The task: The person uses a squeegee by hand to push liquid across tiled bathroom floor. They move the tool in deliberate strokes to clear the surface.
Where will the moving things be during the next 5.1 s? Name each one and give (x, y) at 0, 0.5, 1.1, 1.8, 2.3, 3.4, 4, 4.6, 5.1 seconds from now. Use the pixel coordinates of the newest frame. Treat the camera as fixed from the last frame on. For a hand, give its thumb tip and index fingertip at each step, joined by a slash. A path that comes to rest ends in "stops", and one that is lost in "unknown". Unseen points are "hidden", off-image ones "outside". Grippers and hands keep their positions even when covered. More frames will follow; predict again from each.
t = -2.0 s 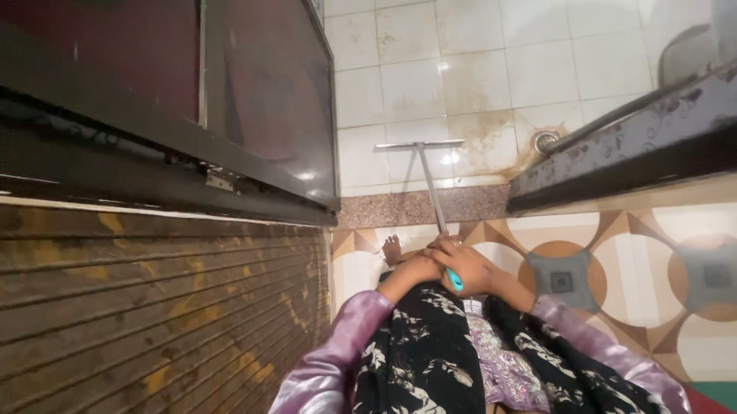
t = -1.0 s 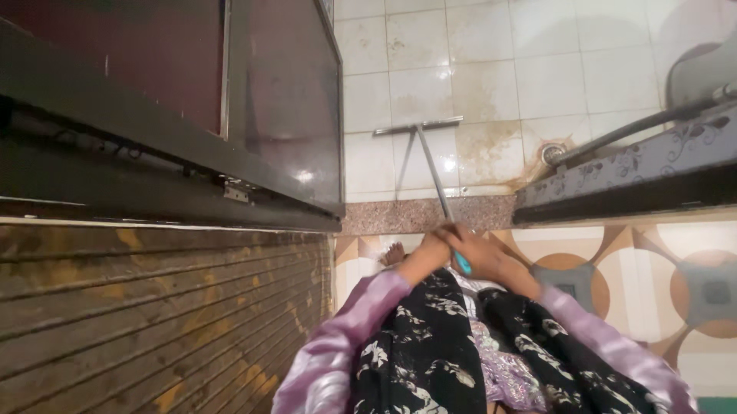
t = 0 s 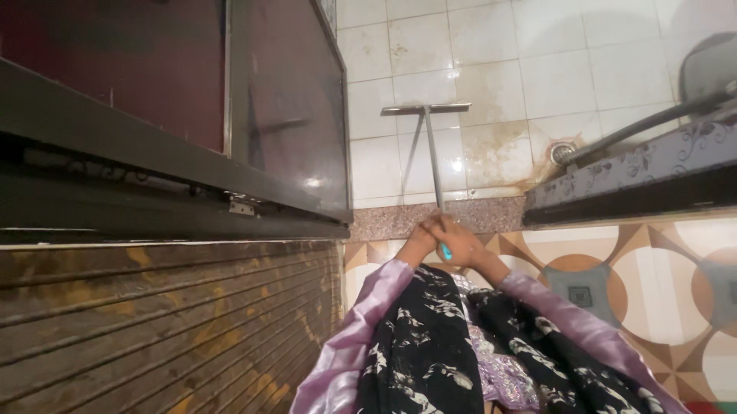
metal floor squeegee with teal grip: (434, 164) (442, 170) (445, 165) (443, 166) (441, 169) (445, 178) (447, 204) (459, 257) (472, 266)
left hand: (450, 231)/(454, 216) (458, 238)/(460, 225) (459, 224)/(462, 211) (456, 227)/(463, 214) (453, 234)/(458, 222) (460, 242)/(463, 229) (438, 258)/(447, 242) (464, 319)/(473, 300) (492, 341)/(498, 325)
right hand: (438, 245)/(421, 221) (449, 250)/(432, 229) (448, 241)/(429, 223) (449, 245)/(430, 223) (441, 254)/(425, 229) (442, 260)/(428, 235) (440, 266)/(420, 242) (473, 345)/(444, 323) (500, 371)/(472, 348)

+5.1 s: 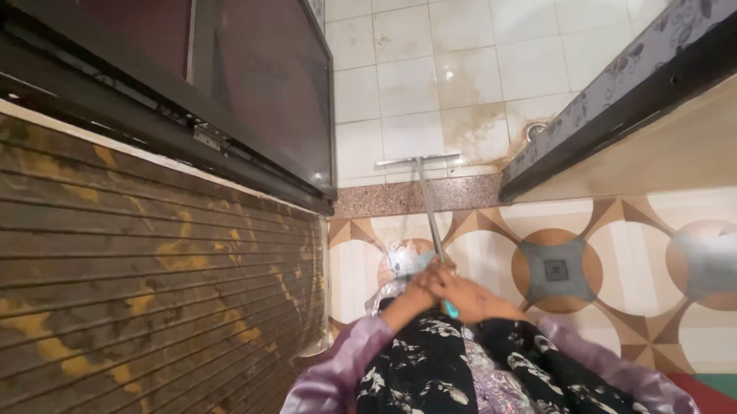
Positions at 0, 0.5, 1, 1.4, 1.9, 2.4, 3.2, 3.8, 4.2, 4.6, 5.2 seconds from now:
metal floor squeegee with teal grip: (430, 213) (420, 211) (414, 223) (416, 261) (422, 266) (430, 253) (424, 279) (422, 279) (416, 252) (410, 290) (407, 289)
left hand: (450, 286)/(457, 272) (438, 276)/(442, 255) (446, 296)/(449, 277) (439, 340)/(440, 328) (429, 363)/(436, 352) (433, 305)/(436, 297) (440, 301)/(441, 290) (435, 295)/(439, 287) (434, 277)/(434, 264) (414, 309)/(418, 298) (413, 305)/(414, 298)
right hand: (450, 304)/(424, 283) (432, 309)/(410, 279) (429, 314)/(408, 289) (422, 371)/(401, 346) (425, 392)/(400, 368) (431, 329)/(414, 311) (434, 345)/(419, 329) (434, 350)/(417, 334) (427, 321)/(414, 305) (413, 362)/(398, 343) (412, 349)/(396, 331)

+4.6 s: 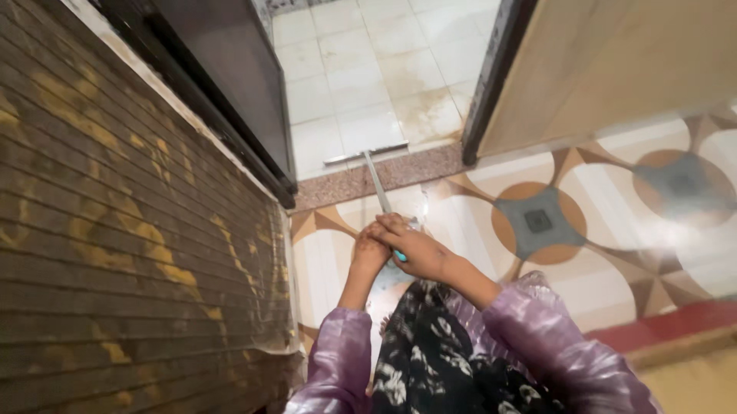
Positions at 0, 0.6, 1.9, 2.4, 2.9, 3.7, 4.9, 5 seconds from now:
metal floor squeegee with teal grip: (378, 186) (374, 193) (359, 201) (354, 182) (356, 182) (362, 198) (370, 189) (370, 192)
left hand: (390, 234)/(392, 220) (388, 229)/(388, 224) (385, 243)/(384, 234) (383, 226)/(381, 215) (378, 224)/(376, 215) (397, 238)/(394, 231) (405, 233)/(407, 221) (400, 232)/(399, 221)
right hand: (396, 256)/(372, 228) (394, 261)/(369, 236) (380, 271)/(354, 245) (376, 249)/(355, 229) (372, 250)/(351, 227) (398, 268)/(367, 244) (403, 253)/(375, 227) (400, 259)/(370, 230)

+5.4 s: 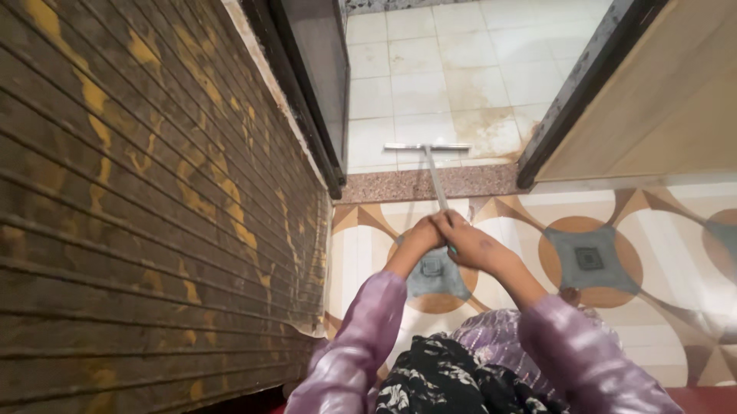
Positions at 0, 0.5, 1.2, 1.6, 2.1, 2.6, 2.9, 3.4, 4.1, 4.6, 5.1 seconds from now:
metal floor squeegee with teal grip: (436, 182) (434, 172) (434, 171) (438, 175) (432, 150) (442, 133) (447, 138) (449, 156) (441, 148) (439, 118) (448, 138)
left hand: (452, 232)/(454, 220) (452, 222)/(449, 210) (451, 219)/(449, 203) (454, 223)/(454, 214) (436, 200)/(435, 191) (445, 183)/(444, 173) (453, 189)/(451, 176) (456, 199)/(452, 192) (442, 213)/(439, 202) (436, 180)/(436, 164) (439, 208)/(440, 196)
right hand: (457, 248)/(434, 215) (444, 242)/(425, 212) (444, 238)/(425, 210) (454, 236)/(433, 204) (432, 216)/(415, 194) (443, 201)/(425, 178) (457, 204)/(436, 178) (465, 203)/(450, 176) (431, 192)/(431, 174) (420, 175)/(421, 163) (430, 212)/(428, 194)

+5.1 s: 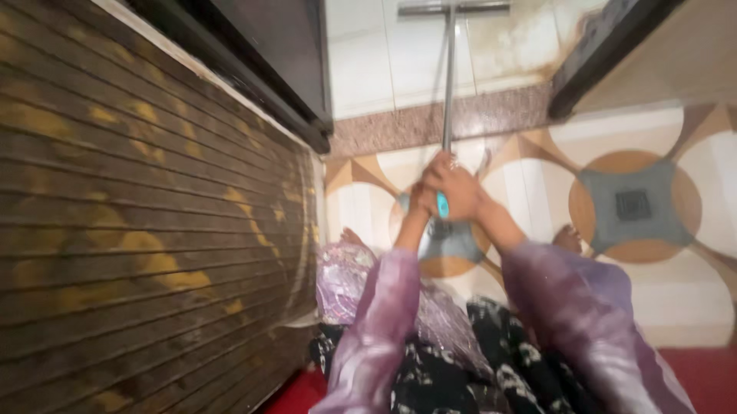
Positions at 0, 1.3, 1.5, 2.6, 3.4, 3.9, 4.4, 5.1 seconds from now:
metal floor squeegee with teal grip: (449, 86) (452, 145) (447, 187) (453, 192) (446, 120) (439, 166) (445, 60) (444, 194)
left hand: (442, 177)/(443, 159) (462, 235)/(466, 213) (476, 262)/(476, 236) (472, 251)/(473, 219) (455, 193)/(451, 165) (437, 223)/(436, 204) (453, 136)/(452, 116) (453, 268)/(456, 243)
right hand: (423, 207)/(421, 183) (437, 270)/(432, 245) (450, 300)/(446, 294) (450, 282)/(446, 272) (436, 219)/(429, 204) (418, 266)/(413, 251) (434, 145)/(423, 130) (435, 309)/(424, 292)

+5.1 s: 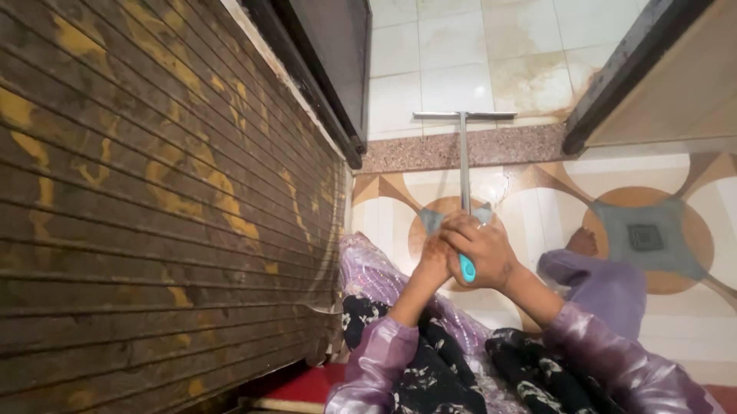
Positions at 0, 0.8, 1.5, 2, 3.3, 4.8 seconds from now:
metal floor squeegee with teal grip: (464, 168) (463, 93) (450, 143) (446, 100) (481, 178) (492, 167)
left hand: (467, 247)/(471, 223) (475, 174)/(475, 159) (473, 231)/(478, 212) (463, 184)/(458, 165) (474, 273)/(476, 250) (486, 247)/(484, 243)
right hand: (451, 253)/(444, 235) (466, 172)/(459, 157) (460, 234)/(451, 214) (452, 183)/(445, 167) (463, 264)/(460, 245) (491, 249)/(488, 229)

